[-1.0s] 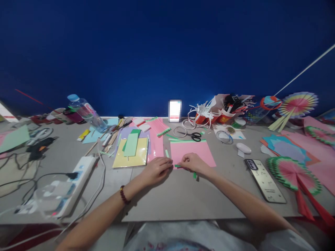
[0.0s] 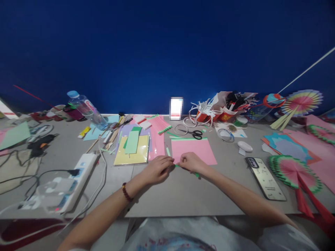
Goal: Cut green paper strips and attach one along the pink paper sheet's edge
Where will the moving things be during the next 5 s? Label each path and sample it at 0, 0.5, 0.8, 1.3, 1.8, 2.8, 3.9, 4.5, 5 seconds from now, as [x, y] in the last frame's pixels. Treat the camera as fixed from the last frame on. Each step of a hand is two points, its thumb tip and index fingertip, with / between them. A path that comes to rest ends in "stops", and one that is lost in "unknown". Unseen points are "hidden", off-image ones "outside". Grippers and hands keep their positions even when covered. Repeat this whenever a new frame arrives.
long green paper strip: [188, 170] [189, 171] [176, 166] [190, 178] [191, 177] [193, 174] stops
left hand: [168, 169]/[176, 166] [172, 167]/[174, 167] [172, 166]/[174, 168] [171, 166]/[175, 167] [169, 165]/[174, 162] [172, 173]/[172, 171] stops

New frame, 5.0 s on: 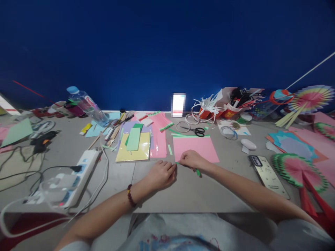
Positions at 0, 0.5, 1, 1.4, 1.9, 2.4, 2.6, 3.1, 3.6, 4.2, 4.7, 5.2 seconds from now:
long green paper strip: [197, 171] [198, 170] [198, 171] [198, 171] [198, 171] [198, 171] [198, 171] [194, 167] [189, 162] [194, 163] stops
right hand: [179, 163]/[182, 165] [179, 163]/[183, 165] [180, 163]/[183, 165] [179, 163]/[184, 165] [179, 163]/[183, 165] [179, 163]/[183, 165] [180, 163]/[183, 165] [181, 162]/[183, 164] [189, 163]/[188, 161] [197, 162]/[196, 160] stops

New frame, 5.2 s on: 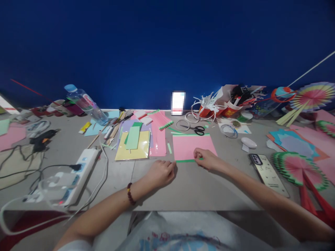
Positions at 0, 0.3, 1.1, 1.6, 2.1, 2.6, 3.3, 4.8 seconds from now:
left hand: [171, 169]/[174, 165] [171, 170]/[174, 165] [171, 169]/[174, 165] [172, 168]/[172, 167] [196, 180]/[196, 166] [195, 182]/[196, 168] [195, 183]/[196, 169] [193, 181]/[193, 167]
right hand: [198, 161]/[196, 158] [198, 161]/[196, 158] [198, 161]/[196, 159] [197, 159]/[198, 159] [196, 159]/[197, 159] [202, 159]/[200, 157] [205, 160]/[201, 156] [205, 173]/[201, 164]

